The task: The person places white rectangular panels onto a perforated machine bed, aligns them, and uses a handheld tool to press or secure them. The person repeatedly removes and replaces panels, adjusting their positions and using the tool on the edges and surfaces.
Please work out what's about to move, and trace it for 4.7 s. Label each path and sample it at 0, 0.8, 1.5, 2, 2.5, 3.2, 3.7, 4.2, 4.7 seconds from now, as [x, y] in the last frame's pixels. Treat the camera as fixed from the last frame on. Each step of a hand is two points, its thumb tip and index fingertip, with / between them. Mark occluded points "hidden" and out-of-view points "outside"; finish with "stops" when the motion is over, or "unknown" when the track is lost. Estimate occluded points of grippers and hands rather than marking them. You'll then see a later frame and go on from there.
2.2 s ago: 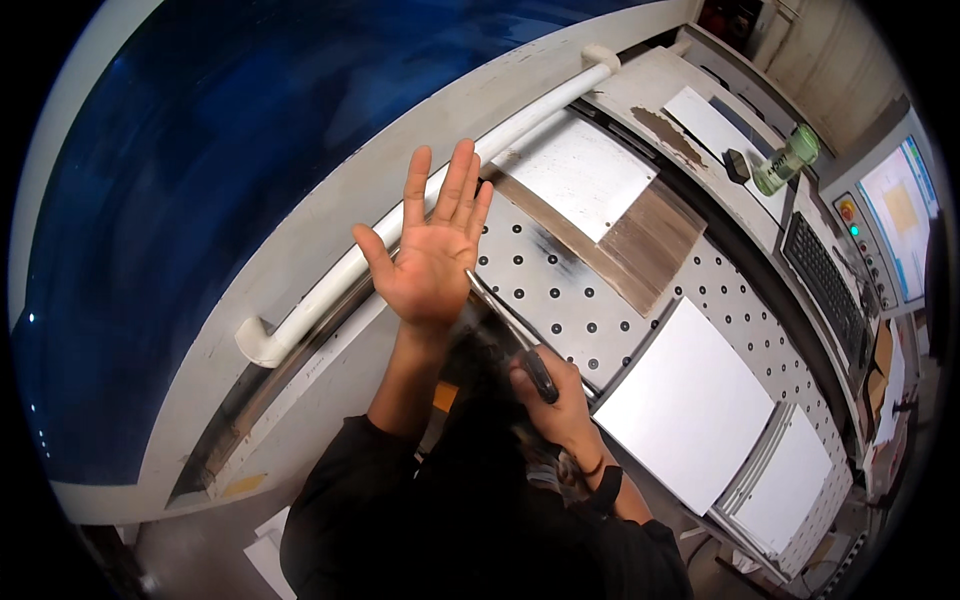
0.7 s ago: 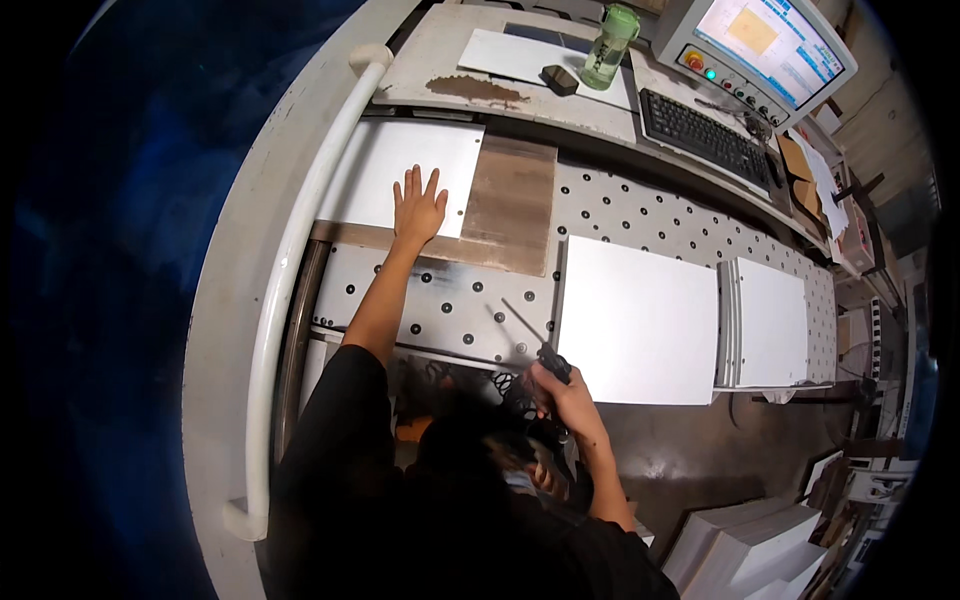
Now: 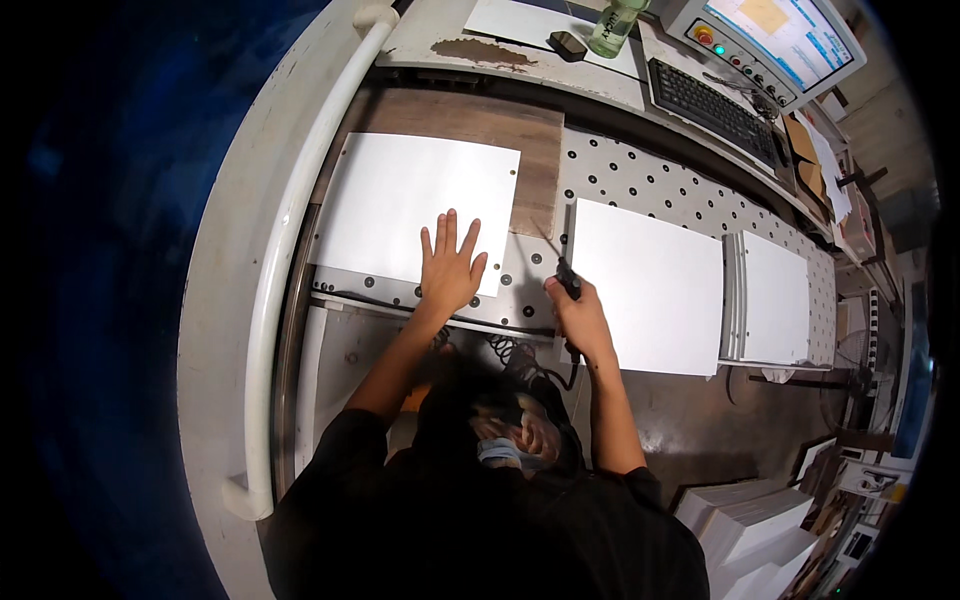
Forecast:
black air blow gun: [567, 277] [411, 317] [341, 332] [314, 277] [348, 201] [223, 421] [256, 432] stops
left hand: [484, 255]/[474, 219] [409, 324]/[421, 336] [350, 335]/[363, 353] [320, 273]/[322, 284] [350, 193]/[361, 222] [257, 387]/[218, 378] [286, 482]/[225, 513] [349, 239]/[319, 223] [321, 216]/[308, 233]
right hand: [549, 282]/[550, 290] [528, 260]/[525, 259] [444, 262]/[440, 224] [472, 270]/[462, 239] [468, 267]/[458, 237] unknown

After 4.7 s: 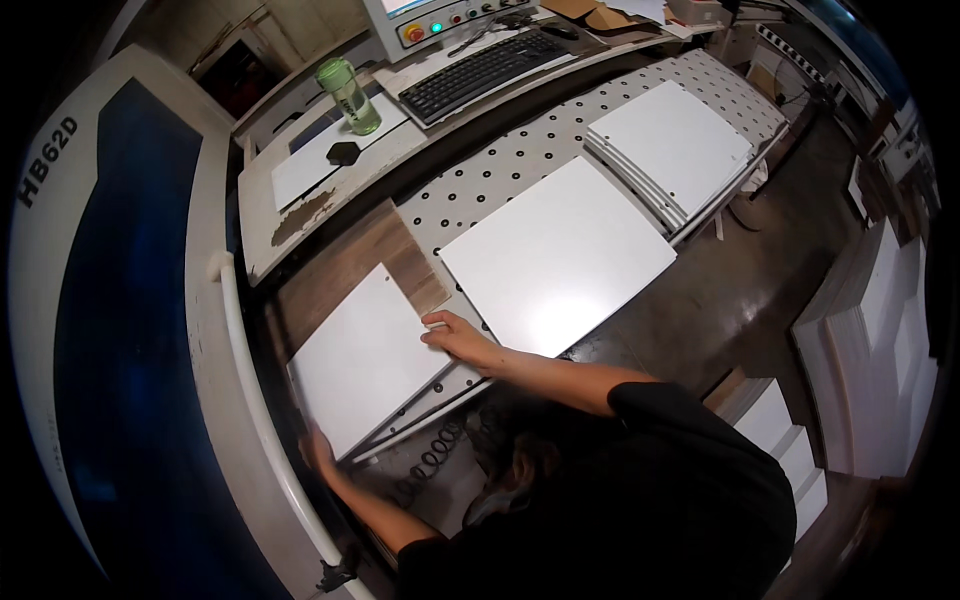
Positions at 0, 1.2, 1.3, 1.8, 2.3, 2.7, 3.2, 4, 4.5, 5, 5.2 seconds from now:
white drilled panel: [367, 360] [641, 182] [652, 172] [680, 147] [675, 150] [672, 148] [671, 139] stops
white rectangular panel: [555, 258] [555, 258] [555, 258] [555, 258] [555, 258] [555, 258] [555, 258] [535, 268] [445, 303] [332, 343] [323, 335]
left hand: [309, 415]/[315, 431] [602, 248]/[588, 250] [620, 240]/[606, 240] [595, 260]/[588, 248] [498, 304]/[490, 292] [476, 314]/[467, 306] [392, 354]/[350, 359] [357, 364]/[319, 378] [341, 368]/[315, 380] [397, 359]/[352, 358] [382, 352]/[338, 354]
right hand: [423, 340]/[424, 322] [666, 244]/[662, 237] [657, 241]/[656, 234] [701, 201]/[699, 202] [704, 201]/[706, 203] [698, 194]/[719, 194] [662, 214]/[675, 190] [618, 247]/[625, 219] [543, 281]/[546, 255] [454, 394]/[433, 369] [471, 402]/[441, 376]

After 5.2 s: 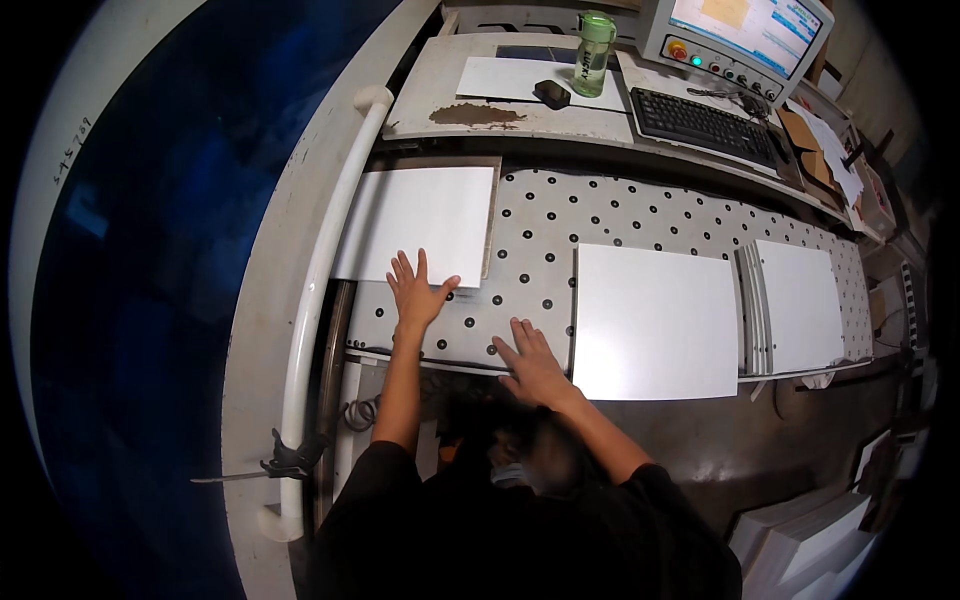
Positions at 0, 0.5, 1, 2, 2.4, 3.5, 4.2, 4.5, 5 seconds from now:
white rectangular panel: [417, 225] [412, 206] [397, 204] [382, 206] [391, 204] [370, 204] [384, 202] stops
left hand: [460, 279]/[417, 251] [434, 250]/[400, 221] [405, 253]/[376, 221] [376, 249]/[334, 256] [383, 253]/[342, 253] [377, 257]/[335, 260] [382, 257]/[340, 261] [384, 258]/[343, 261] [388, 247]/[348, 251]
right hand: [503, 378]/[497, 338] [506, 385]/[495, 340] [506, 388]/[494, 343] [498, 363]/[490, 321] [478, 284]/[479, 246] [402, 285]/[396, 246] [406, 279]/[402, 248] [407, 282]/[403, 251] [416, 294]/[407, 271]

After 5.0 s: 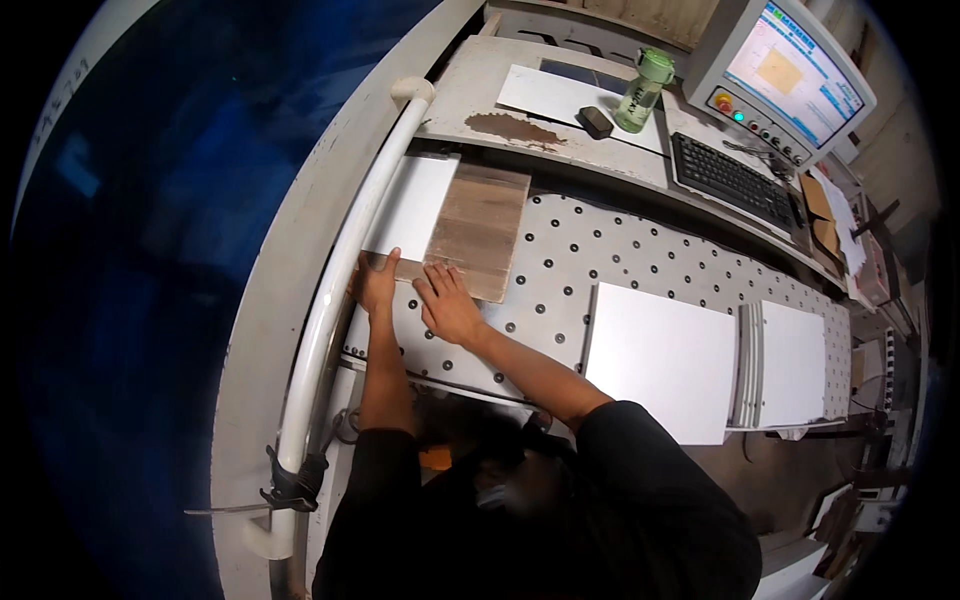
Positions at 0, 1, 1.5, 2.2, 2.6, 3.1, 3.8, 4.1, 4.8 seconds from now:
white drilled panel: [792, 363] [792, 363] [792, 363] [773, 363] [772, 372] [770, 413] [811, 382] [808, 386] [802, 388]
stack of white drilled panels: [782, 364] [782, 364] [782, 364] [764, 365] [763, 371] [762, 413] [813, 371] stops
left hand: [401, 248]/[357, 244] [408, 271]/[389, 264] [724, 333]/[715, 301] [735, 343]/[714, 326] [722, 347]/[701, 332] [740, 378]/[728, 365] [803, 345]/[786, 307] [795, 345]/[781, 305] [794, 346]/[773, 311]
right hand: [425, 304]/[420, 279] [671, 459]/[669, 443] [767, 434]/[765, 421] [799, 377]/[793, 375] [797, 398]/[790, 395] [785, 447]/[772, 445] [807, 430]/[808, 416] [801, 425]/[808, 413] [813, 434]/[810, 422]

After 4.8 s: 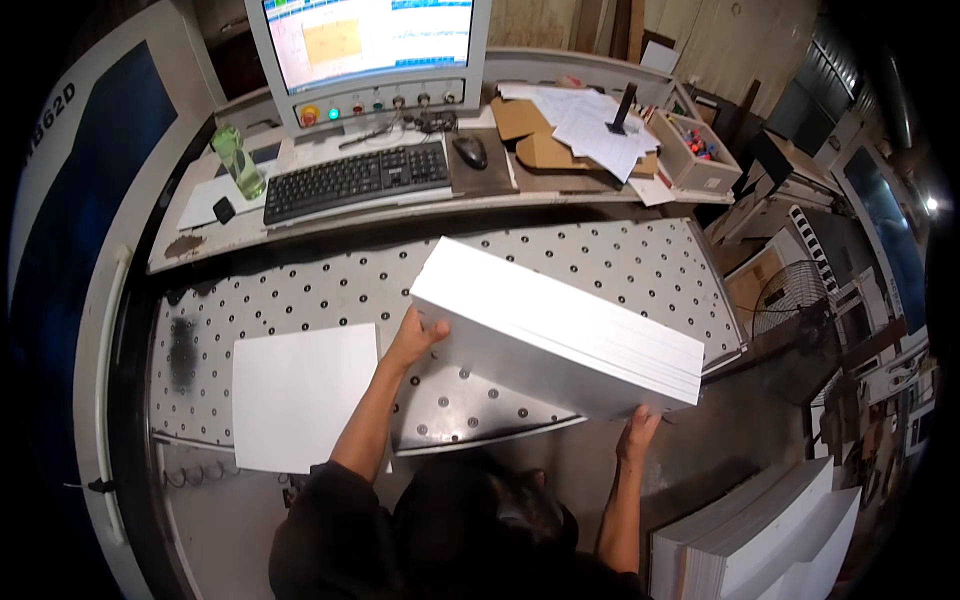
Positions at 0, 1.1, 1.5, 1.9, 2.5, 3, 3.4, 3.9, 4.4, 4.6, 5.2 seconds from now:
white drilled panel: [540, 367] [622, 423] [681, 495] [730, 543] [739, 596] outside outside outside outside outside outside
stack of white drilled panels: [552, 333] [622, 418] [679, 493] [727, 542] [737, 595] outside outside outside outside outside outside
left hand: [446, 327]/[443, 290] [525, 336]/[514, 316] [688, 400]/[665, 383] [750, 480]/[730, 478] [770, 562]/[755, 556] [779, 544]/[771, 536] [771, 563]/[766, 558] [785, 561]/[777, 557] [785, 565]/[776, 566] [756, 583]/[743, 580] [747, 595]/[736, 593]
right hand: [639, 409]/[644, 388] [664, 442]/[663, 428] [698, 520]/[679, 514] [716, 587]/[689, 582] outside outside outside outside outside outside outside

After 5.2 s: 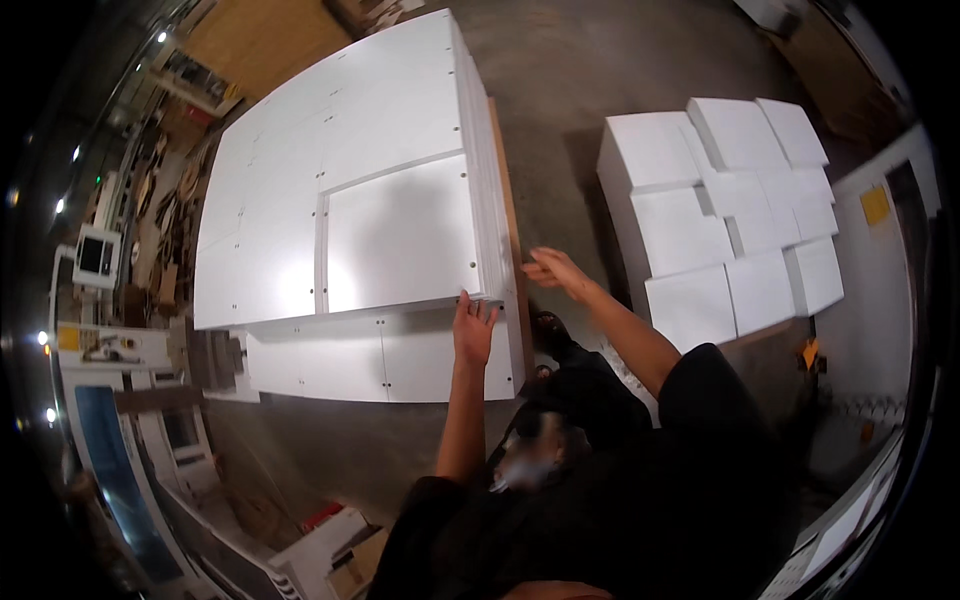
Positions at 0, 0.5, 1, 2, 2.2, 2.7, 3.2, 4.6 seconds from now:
black air blow gun: hidden hidden hidden hidden hidden hidden [862, 521] [895, 459]
left hand: [464, 294]/[470, 289] [606, 400]/[605, 400] [666, 367]/[660, 368] unknown
right hand: [539, 254]/[535, 255] [666, 468]/[660, 470] [716, 477]/[709, 474] [854, 478]/[855, 476] [872, 486]/[874, 484] [877, 495]/[871, 514] [864, 513]/[860, 515] [849, 528]/[848, 527]

